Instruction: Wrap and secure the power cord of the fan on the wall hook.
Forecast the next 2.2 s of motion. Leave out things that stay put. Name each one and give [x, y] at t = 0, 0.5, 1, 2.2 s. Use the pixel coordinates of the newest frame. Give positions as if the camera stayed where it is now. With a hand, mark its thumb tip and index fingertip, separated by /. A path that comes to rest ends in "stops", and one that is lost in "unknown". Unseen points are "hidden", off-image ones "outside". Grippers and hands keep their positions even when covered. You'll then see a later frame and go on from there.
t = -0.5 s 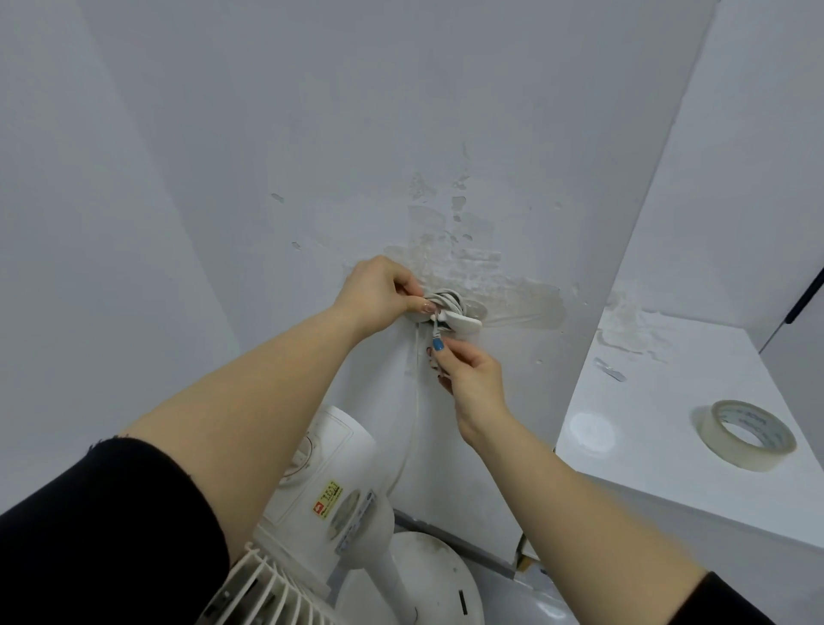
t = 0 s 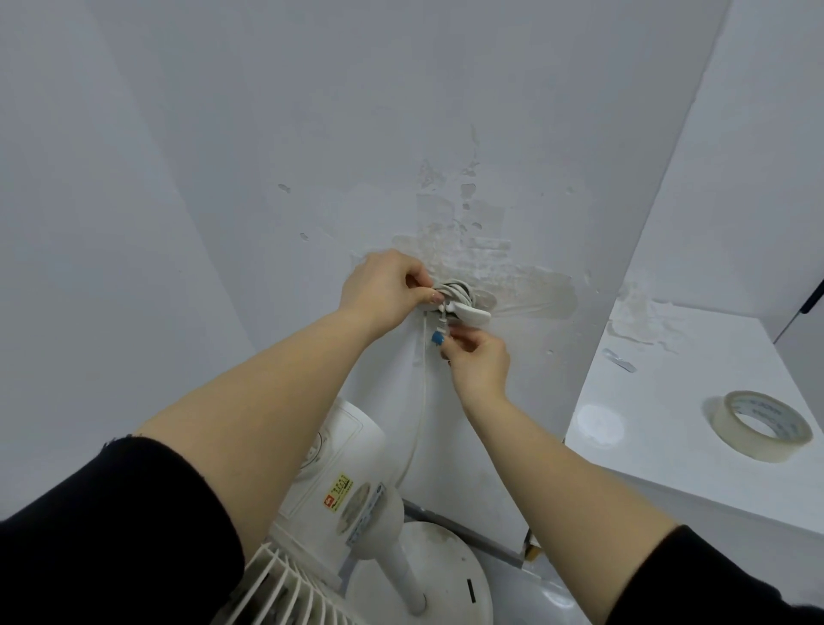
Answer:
left hand: [441, 296]/[432, 292] [441, 294]/[432, 292] [347, 361]/[317, 323] [191, 434]/[186, 480]
right hand: [434, 336]/[439, 331] [450, 338]/[451, 333] [416, 463]/[403, 500] [476, 458]/[454, 453]

